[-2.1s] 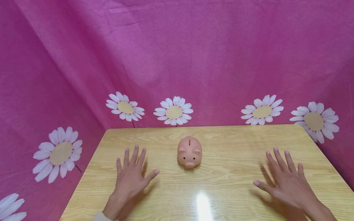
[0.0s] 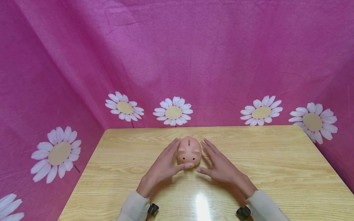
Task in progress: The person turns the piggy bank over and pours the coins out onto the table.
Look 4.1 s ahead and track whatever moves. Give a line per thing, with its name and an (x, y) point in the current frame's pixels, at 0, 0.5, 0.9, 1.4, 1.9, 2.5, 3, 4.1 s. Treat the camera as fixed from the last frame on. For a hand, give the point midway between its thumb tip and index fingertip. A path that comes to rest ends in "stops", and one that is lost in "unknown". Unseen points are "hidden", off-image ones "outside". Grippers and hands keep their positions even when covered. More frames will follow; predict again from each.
pink piggy bank: (189, 152) (189, 152) (189, 152) (191, 150) (195, 146) (198, 146) (197, 148) (197, 149)
left hand: (187, 149) (187, 149) (187, 148) (188, 146) (191, 142) (195, 146) (195, 147) (192, 144)
right hand: (200, 153) (197, 151) (197, 150) (200, 147) (204, 144) (208, 142) (208, 143) (205, 148)

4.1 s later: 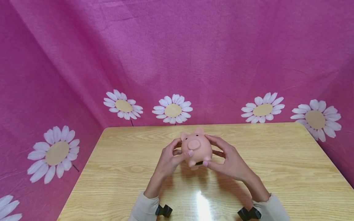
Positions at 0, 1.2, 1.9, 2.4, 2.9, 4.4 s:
pink piggy bank: (196, 149) (200, 149) (199, 159) (199, 160) (195, 153) (196, 148)
black round stopper: (199, 163) (205, 158) (206, 167) (207, 166) (203, 156) (203, 151)
left hand: (192, 143) (193, 143) (198, 152) (199, 154) (193, 146) (194, 146)
right hand: (205, 147) (210, 141) (206, 148) (205, 147) (205, 147) (205, 150)

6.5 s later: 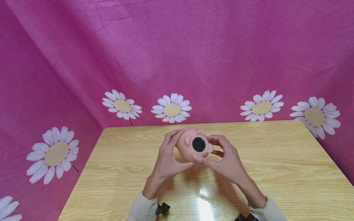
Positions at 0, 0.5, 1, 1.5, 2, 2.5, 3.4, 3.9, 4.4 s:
pink piggy bank: (193, 145) (193, 145) (195, 149) (195, 151) (195, 153) stops
black round stopper: (199, 144) (200, 146) (202, 149) (204, 153) stops
left hand: (193, 145) (192, 146) (195, 149) (197, 152) stops
right hand: (203, 146) (206, 147) (207, 148) (206, 152) (206, 154) stops

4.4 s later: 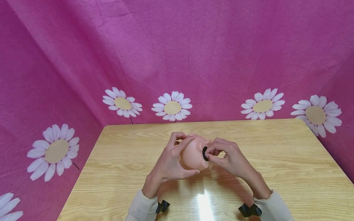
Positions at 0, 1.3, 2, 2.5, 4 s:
black round stopper: (206, 153) (228, 153) (251, 161) (258, 164) hidden
right hand: (207, 153) (229, 153) (250, 160) (257, 162) (219, 144)

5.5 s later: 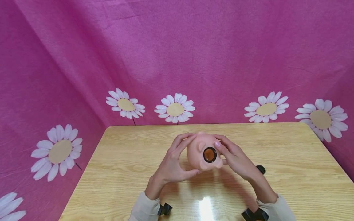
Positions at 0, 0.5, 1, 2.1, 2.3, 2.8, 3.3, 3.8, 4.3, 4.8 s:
pink piggy bank: (204, 151) (205, 143) (205, 142) (199, 144) (198, 144) (200, 145) (201, 146) stops
left hand: (200, 151) (195, 144) (192, 142) (192, 138) (192, 138) (194, 140) stops
right hand: (213, 139) (216, 135) (216, 136) (210, 148) (210, 147) (213, 142) stops

